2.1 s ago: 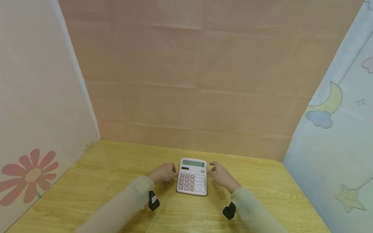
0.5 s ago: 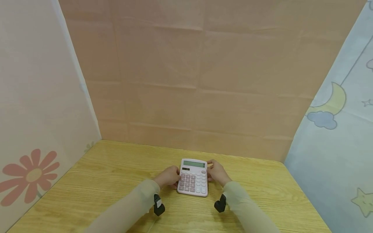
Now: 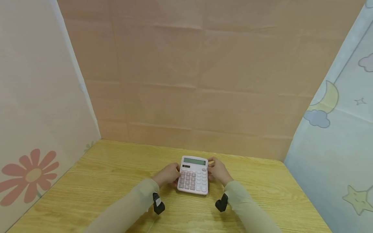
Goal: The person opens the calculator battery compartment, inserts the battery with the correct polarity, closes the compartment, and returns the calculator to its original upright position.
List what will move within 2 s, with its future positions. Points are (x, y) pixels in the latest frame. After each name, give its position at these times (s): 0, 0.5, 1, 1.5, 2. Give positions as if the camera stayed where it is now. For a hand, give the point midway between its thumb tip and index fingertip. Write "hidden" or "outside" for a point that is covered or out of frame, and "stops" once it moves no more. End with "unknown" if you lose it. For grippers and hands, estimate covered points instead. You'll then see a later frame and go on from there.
pink calculator: (194, 175) (193, 172) (193, 171) (194, 168) (195, 166)
left hand: (183, 177) (182, 173) (183, 173) (186, 167) (188, 165)

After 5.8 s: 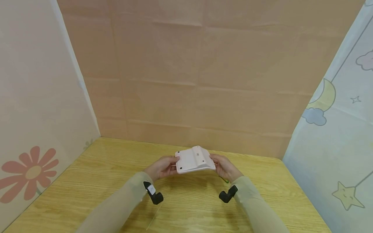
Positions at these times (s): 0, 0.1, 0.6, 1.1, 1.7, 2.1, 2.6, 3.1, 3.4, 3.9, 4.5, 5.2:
right hand: (210, 157) (211, 155) (212, 156) (210, 161) (211, 164) (211, 165) (210, 165) (210, 165) (212, 157) (202, 156) (201, 159) (201, 159)

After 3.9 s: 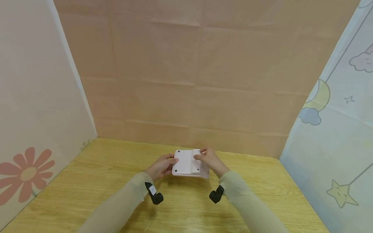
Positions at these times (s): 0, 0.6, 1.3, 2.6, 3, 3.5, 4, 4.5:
right hand: (200, 156) (199, 158) (200, 159) (201, 160) (203, 160) (204, 160) stops

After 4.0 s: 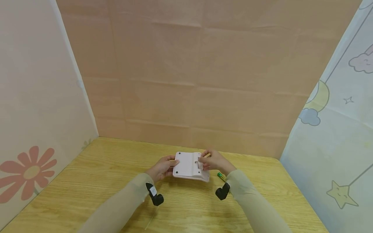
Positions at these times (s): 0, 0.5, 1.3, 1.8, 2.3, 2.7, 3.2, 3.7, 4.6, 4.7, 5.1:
pink battery cover: (201, 165) (202, 165) (205, 162) (207, 162) (211, 162) (221, 160) hidden hidden hidden hidden hidden
right hand: (203, 161) (204, 161) (209, 159) (212, 160) (214, 159) (223, 158) (234, 166) (237, 171) (235, 173) stops

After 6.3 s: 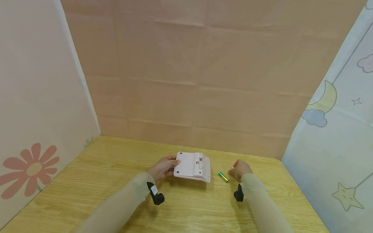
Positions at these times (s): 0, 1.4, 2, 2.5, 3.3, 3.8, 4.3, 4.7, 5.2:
green and gold battery: (223, 177) (223, 177) (223, 176) (223, 176) (223, 175) (223, 171) (224, 169) stops
right hand: (235, 173) (230, 170) (228, 179) (229, 182) (230, 181) (231, 174) (230, 171) stops

